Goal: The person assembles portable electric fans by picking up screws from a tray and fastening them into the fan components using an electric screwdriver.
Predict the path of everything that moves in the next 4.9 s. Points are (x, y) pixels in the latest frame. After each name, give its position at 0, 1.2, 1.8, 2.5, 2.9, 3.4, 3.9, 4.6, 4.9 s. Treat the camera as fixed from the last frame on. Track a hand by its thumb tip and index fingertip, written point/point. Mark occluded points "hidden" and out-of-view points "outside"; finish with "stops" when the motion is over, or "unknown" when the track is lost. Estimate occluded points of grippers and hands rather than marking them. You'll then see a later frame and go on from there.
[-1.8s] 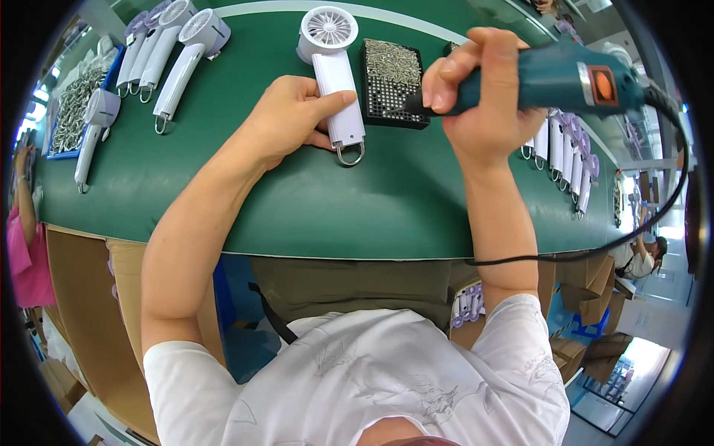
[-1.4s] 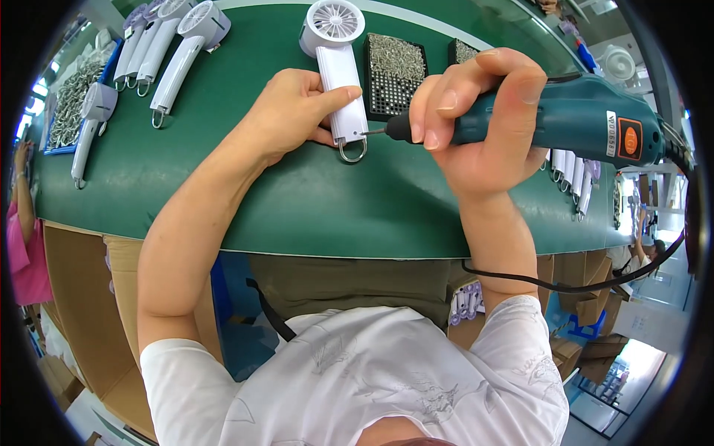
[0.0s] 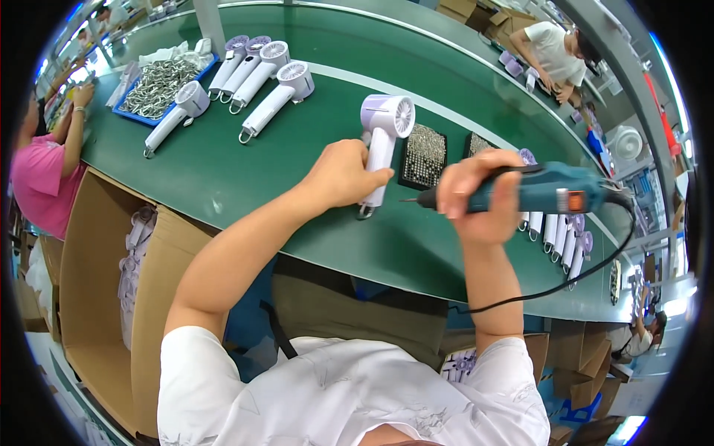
teal electric screwdriver: (527, 190) (444, 150) (446, 153) (518, 139) (506, 137) (509, 135) (489, 127) (536, 157) (525, 159)
white and purple handheld fan: (380, 151) (397, 233) (406, 234) stops
left hand: (384, 174)/(363, 170) (382, 196)/(405, 162) (391, 214)/(414, 178) (399, 222)/(418, 184) stops
right hand: (513, 180)/(487, 158) (420, 179)/(425, 184) (422, 178)/(428, 184) (494, 112)/(487, 117) (483, 109)/(475, 119) (481, 110)/(474, 122) (461, 103)/(458, 112) (521, 121)/(502, 124) (502, 124)/(489, 125)

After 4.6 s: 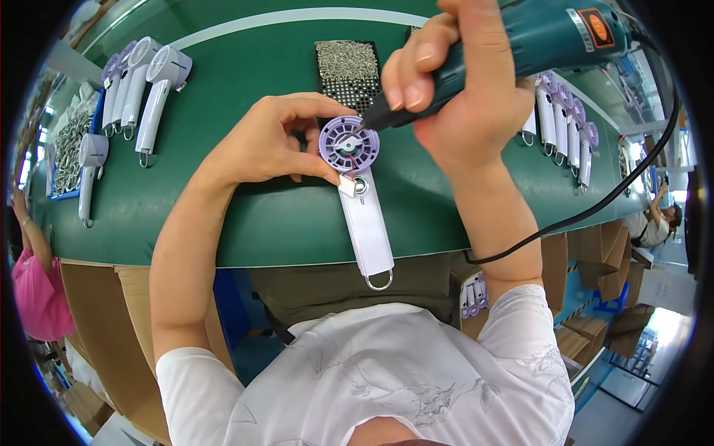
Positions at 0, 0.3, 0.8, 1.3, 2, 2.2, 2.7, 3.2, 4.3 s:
teal electric screwdriver: (519, 47) (500, 52) (484, 44) (393, 41) (368, 44) (566, 60) (540, 40) (530, 34) (554, 45)
left hand: (336, 179)/(352, 119) (339, 179)/(353, 122) (337, 176)/(351, 121) (339, 168)/(336, 135) (340, 160)/(334, 130) (342, 172)/(358, 121) (337, 186)/(352, 124) (334, 188)/(351, 124) (341, 187)/(357, 125)
right hand: outside/(438, 1) outside/(414, 9) (407, 8)/(384, 33) (273, 95)/(293, 93) (258, 113)/(280, 112) (554, 26)/(475, 1) outside/(490, 9) (497, 1)/(487, 21) (536, 0)/(516, 8)

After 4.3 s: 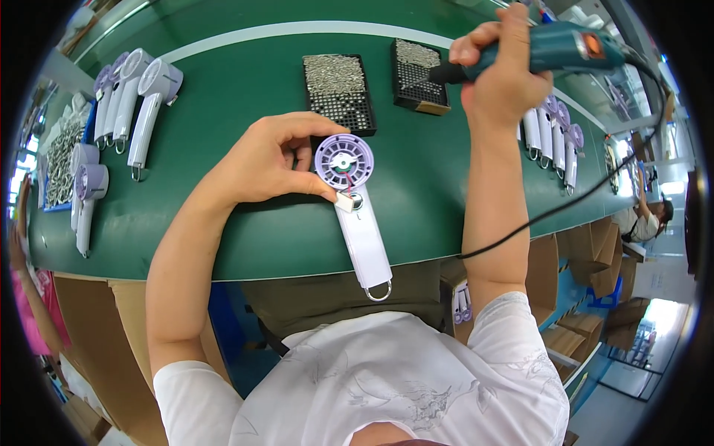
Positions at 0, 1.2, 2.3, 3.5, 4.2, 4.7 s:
teal electric screwdriver: (535, 51) (407, 40) (464, 38) (524, 55) (505, 75) (527, 90)
right hand: (517, 8)/(498, 17) (311, 47)/(322, 56) (418, 7)/(409, 24) (499, 12)/(460, 6) (460, 51)/(423, 47) (521, 59)/(457, 40)

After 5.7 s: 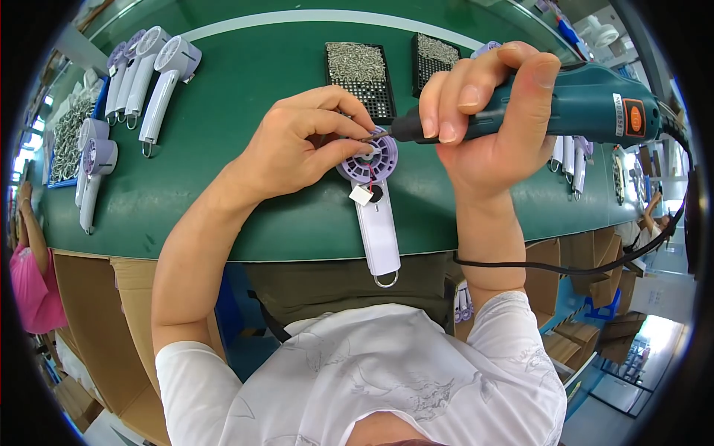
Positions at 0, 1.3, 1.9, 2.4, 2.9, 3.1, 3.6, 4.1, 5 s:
teal electric screwdriver: (558, 105) (540, 78) (487, 66) (434, 56) (361, 208) (367, 198) (603, 206) (584, 180) (586, 162)
white and purple handheld fan: (374, 204) (377, 201) (379, 197) (375, 198) (378, 192) (383, 185) (602, 211) (589, 176) (584, 144)
left hand: (357, 148)/(365, 138) (344, 180)/(377, 122) (342, 177)/(370, 126) (341, 174)/(352, 142) (341, 168)/(361, 112) (343, 166)/(362, 110) (343, 152)/(359, 124) (519, 208)/(545, 192) (553, 198)/(552, 173)
right hand: (565, 82)/(502, 40) (502, 45)/(466, 31) (378, 84)/(388, 87) (360, 103)/(367, 99) (370, 230)/(390, 189) (381, 223)/(399, 189) (589, 212)/(595, 211) (575, 187)/(582, 181) (577, 167)/(588, 151)

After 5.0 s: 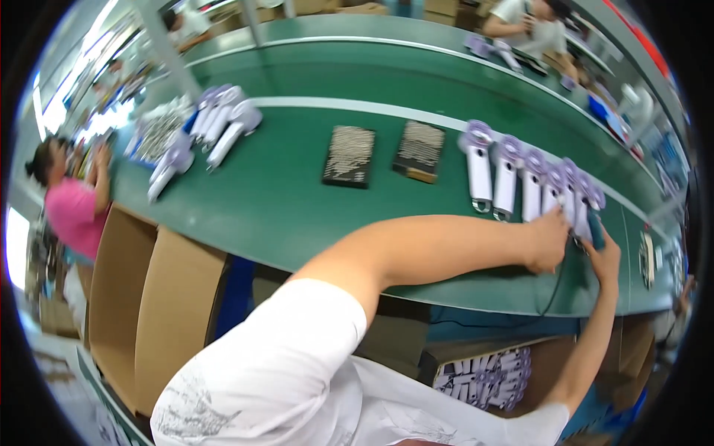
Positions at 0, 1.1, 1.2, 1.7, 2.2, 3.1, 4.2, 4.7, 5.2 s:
teal electric screwdriver: (597, 232) (335, 134) (331, 145) (346, 153) (346, 148) (396, 113) (354, 135) (327, 144) (309, 148)
white and purple handheld fan: (232, 134) (262, 133) (269, 133) (287, 120) (286, 127) (305, 150) (313, 162) stops
left hand: (547, 272)/(548, 245) (245, 136)/(274, 137) (252, 137)/(284, 134) (269, 138)/(311, 124) (292, 137)/(301, 131) (315, 154)/(312, 165) (325, 165)/(321, 176) stops
right hand: (587, 240)/(599, 220) (302, 144)/(306, 145) (296, 157)/(304, 157) (320, 159)/(313, 163) (310, 162)/(322, 155) (366, 105)/(369, 111) (344, 118)/(337, 118) (310, 136)/(314, 136) (280, 155)/(290, 157)

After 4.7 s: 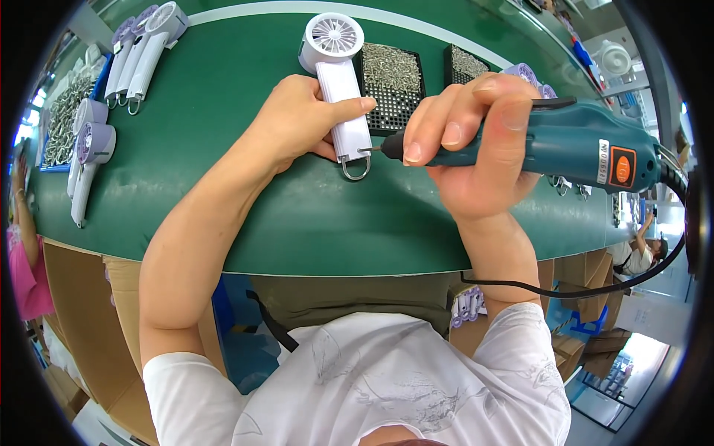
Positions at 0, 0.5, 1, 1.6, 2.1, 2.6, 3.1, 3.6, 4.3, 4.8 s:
teal electric screwdriver: (547, 140) (526, 140) (563, 141) (401, 74) (400, 81) (525, 71) (547, 72) (532, 65) (580, 101) (586, 134)
white and purple handheld fan: (340, 91) (343, 88) (340, 93) (352, 184) (373, 197) (395, 205) (405, 223) stops
left hand: (375, 103)/(352, 113) (374, 105)/(356, 111) (362, 115)/(335, 115) (356, 208)/(322, 192) (348, 183)/(365, 119) (388, 186)/(381, 128) (390, 206)/(391, 145) stops
right hand: (502, 101)/(476, 89) (420, 117)/(420, 115) (494, 103)/(476, 84) (378, 121)/(388, 116) (394, 132)/(401, 125) (481, 60)/(475, 67) (504, 27)/(490, 40) (487, 32)/(477, 42) (571, 68)/(538, 46) (581, 96)/(527, 54)

